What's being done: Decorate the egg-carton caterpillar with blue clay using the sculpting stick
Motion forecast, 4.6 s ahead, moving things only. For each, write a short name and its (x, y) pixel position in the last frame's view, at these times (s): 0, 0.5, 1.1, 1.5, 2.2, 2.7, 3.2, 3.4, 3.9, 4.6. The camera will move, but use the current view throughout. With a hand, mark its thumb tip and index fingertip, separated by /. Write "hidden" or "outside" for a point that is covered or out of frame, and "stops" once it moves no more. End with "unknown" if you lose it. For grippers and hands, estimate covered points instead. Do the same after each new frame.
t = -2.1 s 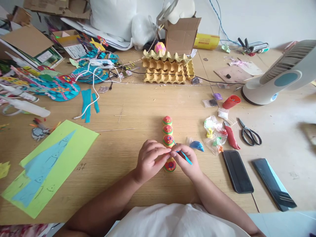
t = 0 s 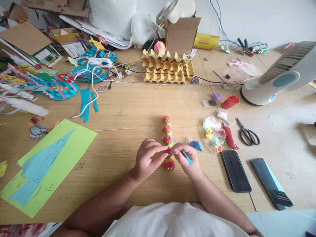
small strip of blue clay: (170, 149) (169, 151) (170, 151) (168, 153) (167, 153) (168, 153) (168, 151) (168, 150) (167, 155) (167, 155)
right hand: (173, 150)/(171, 156) (171, 151)/(170, 154) (170, 153)/(168, 159) (170, 155)/(167, 153) (168, 156)/(168, 155) (166, 158)/(166, 153) (170, 152)/(169, 154) (171, 152)/(169, 156) (171, 152)/(169, 158) (171, 155)/(168, 156)

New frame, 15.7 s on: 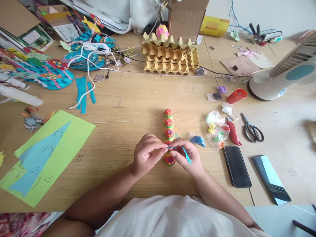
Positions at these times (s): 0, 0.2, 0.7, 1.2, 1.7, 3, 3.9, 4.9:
left hand: (167, 147)/(168, 148) (168, 148)/(169, 150) (170, 150)/(169, 148) (167, 148)/(167, 150) (169, 152)/(168, 151) (166, 147)/(167, 149) (168, 146)/(169, 146) (171, 149)/(170, 141)
right hand: (171, 153)/(170, 148) (170, 151)/(170, 150) (172, 150)/(171, 150) (171, 153)/(170, 148) (171, 150)/(171, 151) (170, 151)/(171, 149) (174, 146)/(175, 147) (176, 144)/(177, 146)

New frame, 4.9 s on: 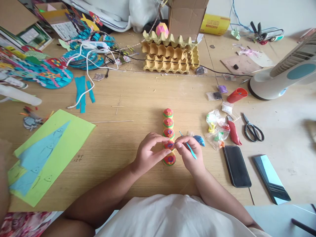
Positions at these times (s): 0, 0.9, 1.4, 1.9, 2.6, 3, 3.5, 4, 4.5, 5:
blue sculpting stick: (190, 147) (187, 148) (194, 138) (188, 125) (181, 126) (181, 124) (181, 125) (181, 124) (185, 123) (184, 128)
small strip of blue clay: (172, 144) (171, 145) (178, 132) (176, 121) (169, 120) stops
left hand: (171, 149)/(170, 141) (168, 145)/(169, 145) (156, 131)/(159, 128) (164, 127)/(167, 127) (168, 119)/(169, 120) (167, 118)/(168, 119) (166, 120)/(167, 122) (166, 120)/(167, 121) (164, 118)/(165, 120) (161, 117)/(164, 121)
right hand: (176, 143)/(177, 146) (175, 144)/(175, 147) (184, 129)/(183, 136) (180, 118)/(179, 123) (170, 122)/(171, 125) (170, 120)/(171, 123) (171, 119)/(170, 121) (171, 118)/(171, 121) (178, 116)/(175, 119) (177, 122)/(172, 122)

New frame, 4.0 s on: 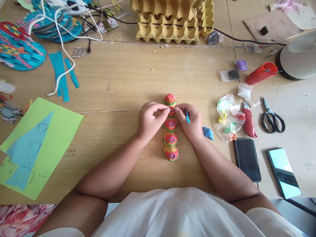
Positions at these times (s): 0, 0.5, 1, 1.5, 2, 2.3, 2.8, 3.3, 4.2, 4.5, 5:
blue sculpting stick: (187, 114) (191, 113) (189, 118) (187, 120) (185, 120) stops
left hand: (168, 108)/(169, 110) (165, 106)/(166, 109) (160, 106)/(165, 110) (162, 107)/(168, 109) (164, 108)/(170, 108) (164, 108)/(171, 107) (162, 110)/(169, 112) (164, 111)/(170, 110) (166, 115)/(171, 110) (166, 115)/(171, 109) (164, 112)/(169, 107)
right hand: (174, 106)/(174, 110) (183, 103)/(178, 107) (181, 111)/(175, 111) (179, 112)/(173, 110) (176, 112)/(171, 109) stops

